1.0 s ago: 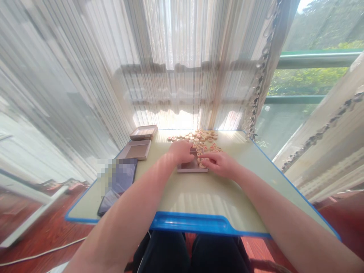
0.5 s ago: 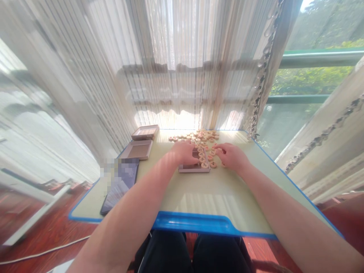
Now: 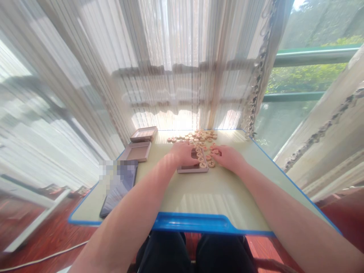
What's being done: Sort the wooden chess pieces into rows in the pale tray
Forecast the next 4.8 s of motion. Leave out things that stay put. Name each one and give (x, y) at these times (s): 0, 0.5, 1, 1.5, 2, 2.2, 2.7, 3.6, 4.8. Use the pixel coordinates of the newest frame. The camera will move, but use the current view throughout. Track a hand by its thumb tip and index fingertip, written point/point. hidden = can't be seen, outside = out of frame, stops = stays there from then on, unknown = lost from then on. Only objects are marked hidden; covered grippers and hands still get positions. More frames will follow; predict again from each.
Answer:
round wooden chess piece: (214, 152) (214, 153) (214, 152) (208, 150) (195, 149) (194, 152) stops
left hand: (199, 161)/(193, 150) (194, 159)/(192, 151) (189, 151)/(193, 151) (207, 148)/(207, 150) (193, 148)/(193, 148) (192, 152)/(192, 151) (193, 153)/(191, 155) (196, 155)/(189, 157) (193, 154)/(190, 157)
right hand: (213, 154)/(212, 151) (212, 156)/(212, 154) (212, 153)/(213, 151) (209, 152)/(208, 147) (212, 153)/(212, 153) (212, 153)/(212, 154) (212, 154)/(212, 157) (211, 155)/(212, 157) (214, 146)/(212, 156)

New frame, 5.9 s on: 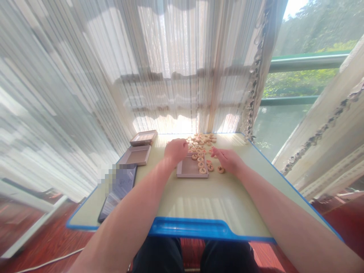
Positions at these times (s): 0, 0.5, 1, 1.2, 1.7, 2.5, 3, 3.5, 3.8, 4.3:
round wooden chess piece: (210, 168) (210, 168) (210, 168) (210, 168) (210, 168) (214, 160) stops
left hand: (184, 145)/(187, 148) (176, 141)/(180, 143) (183, 139)/(187, 146) (190, 143)/(191, 151) (192, 146)/(192, 150) (194, 146)/(192, 153) (192, 150)/(191, 152) (189, 153)/(192, 154) (189, 152)/(193, 154) (191, 154)/(195, 156)
right hand: (214, 148)/(212, 159) (212, 150)/(212, 159) (211, 151)/(211, 160) (211, 151)/(211, 160) (210, 152)/(210, 160) (214, 161)/(213, 160) (216, 163)/(212, 160) (214, 163)/(216, 160) (214, 164)/(218, 162) (217, 162)/(216, 160)

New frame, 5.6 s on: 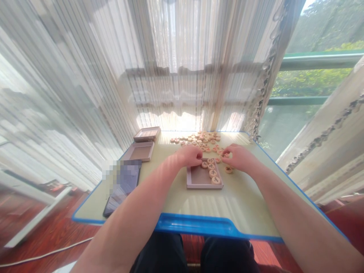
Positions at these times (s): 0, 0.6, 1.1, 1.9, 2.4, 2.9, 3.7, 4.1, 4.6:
round wooden chess piece: (226, 155) (225, 156) (224, 155) (214, 156) (208, 157) (208, 159) (208, 159) hidden hidden
right hand: (223, 157)/(224, 156) (218, 158)/(222, 157) (219, 158)/(221, 156) (213, 159)/(213, 157) (204, 159)/(206, 158) (206, 161)/(205, 159) (206, 161)/(206, 160) (219, 150)/(216, 149) (215, 158)/(213, 156)

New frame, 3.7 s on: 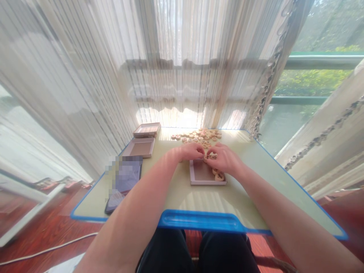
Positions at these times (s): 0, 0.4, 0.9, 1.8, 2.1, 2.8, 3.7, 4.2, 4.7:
left hand: (202, 157)/(204, 157) (203, 159)/(204, 157) (205, 162)/(204, 157) (207, 163)/(204, 158) (204, 163)/(204, 158) (196, 157)/(202, 155) (189, 141)/(194, 140) (197, 145)/(198, 147) (204, 146)/(204, 150)
right hand: (208, 158)/(208, 157) (222, 147)/(218, 146) (217, 155)/(215, 153) (218, 153)/(215, 153) (218, 153)/(215, 154) (218, 156)/(214, 155) (224, 148)/(221, 146) (221, 145)/(218, 144) (220, 145)/(216, 145)

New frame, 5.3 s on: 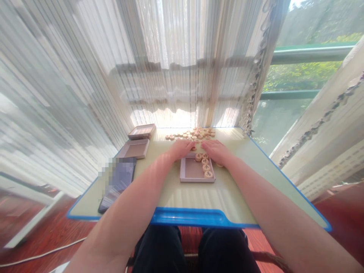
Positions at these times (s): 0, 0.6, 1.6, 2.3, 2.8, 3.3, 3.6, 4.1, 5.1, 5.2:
round wooden chess piece: hidden (191, 149) (202, 145) (193, 150) (193, 163) (194, 164) (194, 165) (196, 168) (199, 163) (200, 163)
left hand: (195, 142)/(195, 149) (187, 148)/(195, 149) (203, 144)/(202, 146) (194, 151)/(192, 148) (193, 160)/(190, 159) (195, 167)/(194, 162) (194, 168)/(193, 164) (194, 173)/(193, 166) (200, 165)/(195, 163) (200, 165)/(194, 163)
right hand: (203, 145)/(200, 144) (209, 148)/(206, 147) (202, 147)/(204, 143) (219, 146)/(216, 146) (216, 145)/(214, 146) (216, 146)/(214, 147) stops

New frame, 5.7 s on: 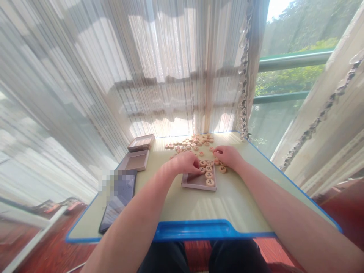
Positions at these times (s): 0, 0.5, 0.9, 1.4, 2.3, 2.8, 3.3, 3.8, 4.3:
round wooden chess piece: (223, 170) (223, 170) (223, 170) (223, 170) (222, 164) (221, 161) (211, 161) (206, 168) (206, 168)
left hand: (202, 173)/(196, 171) (202, 173)/(197, 172) (201, 173)/(196, 172) (202, 174)/(196, 172) (194, 164)/(197, 160) (189, 160)/(190, 161) (193, 161)/(192, 163) stops
right hand: (215, 153)/(214, 155) (215, 153)/(214, 155) (216, 153)/(214, 154) (219, 163)/(218, 163) (223, 168)/(218, 168) (220, 166)/(217, 163) (208, 162)/(212, 161) (203, 169)/(209, 168) (203, 169)/(206, 168)

